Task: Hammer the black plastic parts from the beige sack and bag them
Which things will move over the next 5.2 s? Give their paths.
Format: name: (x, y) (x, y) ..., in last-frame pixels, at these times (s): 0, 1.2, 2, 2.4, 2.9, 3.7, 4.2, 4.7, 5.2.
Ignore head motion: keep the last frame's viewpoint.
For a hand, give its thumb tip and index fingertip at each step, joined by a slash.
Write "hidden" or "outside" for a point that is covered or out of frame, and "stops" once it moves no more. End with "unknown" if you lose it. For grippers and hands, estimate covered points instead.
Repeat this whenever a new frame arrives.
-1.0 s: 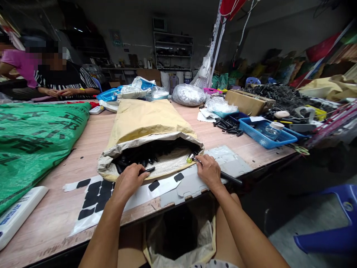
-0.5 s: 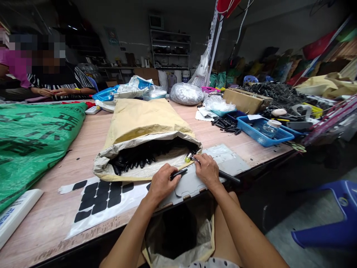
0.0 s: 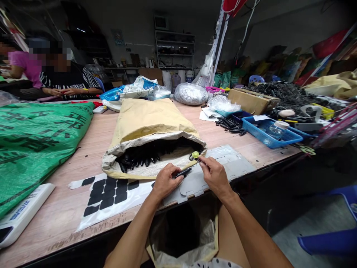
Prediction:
small hammer with black handle: (216, 174) (221, 170) (221, 171) (221, 170) (222, 170) (222, 170) (215, 186) (213, 184) (221, 169)
black plastic tube part: (182, 173) (183, 173) (194, 234) hidden hidden hidden hidden hidden hidden
black plastic tube part: hidden hidden hidden hidden (147, 163) (184, 172) stops
left hand: (182, 177)/(183, 174) (180, 179)/(182, 174) (190, 243)/(193, 236) (185, 213)/(188, 214) (148, 165)/(145, 169) (181, 176)/(181, 174) stops
right hand: (203, 163)/(197, 158) (202, 159)/(198, 156) (202, 160)/(199, 156) (202, 160)/(198, 156) (202, 160)/(198, 156) (203, 161)/(198, 156) (200, 171)/(193, 166) (196, 171)/(189, 165) (203, 159)/(199, 155)

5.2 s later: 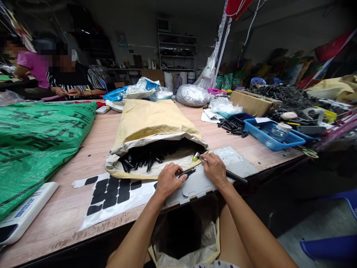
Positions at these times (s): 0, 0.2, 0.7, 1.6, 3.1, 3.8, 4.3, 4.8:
small hammer with black handle: (223, 170) (223, 171) (223, 171) (223, 171) (218, 183) (222, 170) stops
left hand: (184, 175)/(182, 174) (184, 174)/(183, 174) (188, 182)/(187, 182) (159, 166)/(157, 167) (185, 176)/(184, 172) (182, 169)/(183, 177) (184, 172)/(185, 177) (190, 238)/(195, 234)
right hand: (204, 160)/(200, 156) (204, 161)/(200, 157) (204, 161)/(201, 157) (204, 161)/(201, 157) (201, 171)/(194, 166) (203, 161)/(199, 157) stops

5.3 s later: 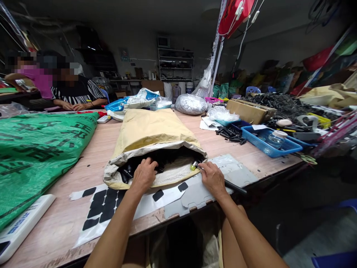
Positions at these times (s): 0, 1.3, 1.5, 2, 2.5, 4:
small hammer with black handle: (222, 180) (217, 201) (212, 204) (220, 183) stops
left hand: (155, 171)/(158, 168) (182, 187)/(184, 184) (182, 188)/(183, 185) (182, 185)/(183, 183) (181, 185)/(183, 184) (181, 184)/(183, 191)
right hand: (203, 170)/(199, 165) (199, 186)/(191, 179) (196, 189)/(187, 181) (202, 173)/(196, 168) (187, 186)/(189, 185) (183, 188)/(188, 193)

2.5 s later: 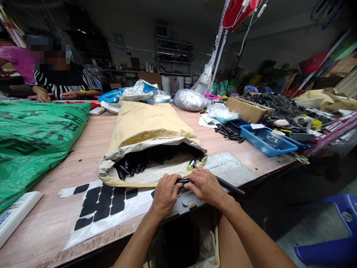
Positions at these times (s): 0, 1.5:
right hand: (186, 184)/(188, 182) (183, 186)/(188, 191)

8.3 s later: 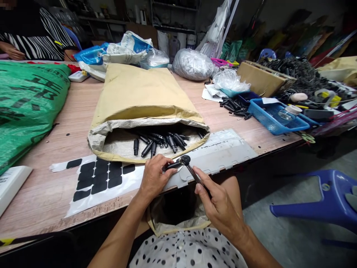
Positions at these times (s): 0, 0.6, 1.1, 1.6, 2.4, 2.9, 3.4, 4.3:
small hammer with black handle: (199, 181) (191, 187) (215, 169) (214, 170) (214, 170) (215, 170) (212, 172) (195, 178)
black plastic tube part: (173, 165) (171, 165) (174, 165) (187, 179) hidden hidden hidden hidden
black plastic tube part: (153, 150) (153, 150) (153, 150) (153, 150) (153, 150) (163, 153) (174, 163) (171, 163)
left hand: (175, 168)/(174, 164) (172, 167)/(173, 165) (172, 169)/(173, 163) (185, 186)/(187, 180) (159, 152)/(155, 154) (166, 155)/(162, 154) (174, 165)/(173, 162) (172, 166)/(172, 164)
right hand: (200, 187)/(194, 167) (191, 188)/(182, 169) (215, 171)/(208, 160) (214, 169)/(208, 160) (214, 169)/(209, 160) (215, 169)/(209, 160) (212, 173)/(205, 161) (199, 180)/(190, 166)

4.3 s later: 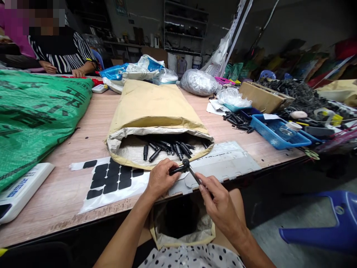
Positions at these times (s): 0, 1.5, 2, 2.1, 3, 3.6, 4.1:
small hammer with black handle: (201, 184) (217, 176) (217, 176) (217, 176) (211, 179) (195, 186) (216, 177)
black plastic tube part: (155, 155) (155, 155) (155, 154) (155, 154) (182, 166) (175, 167) (181, 167)
left hand: (178, 173)/(178, 170) (190, 223)/(192, 214) (155, 156)/(151, 156) (155, 156)/(151, 157) (180, 170)/(180, 166) (177, 170)/(179, 170) (178, 171)/(180, 166)
right hand: (204, 186)/(196, 173) (219, 178)/(213, 166) (219, 178)/(213, 167) (219, 178)/(213, 167) (214, 181)/(206, 168) (198, 188)/(189, 176) (218, 178)/(211, 168)

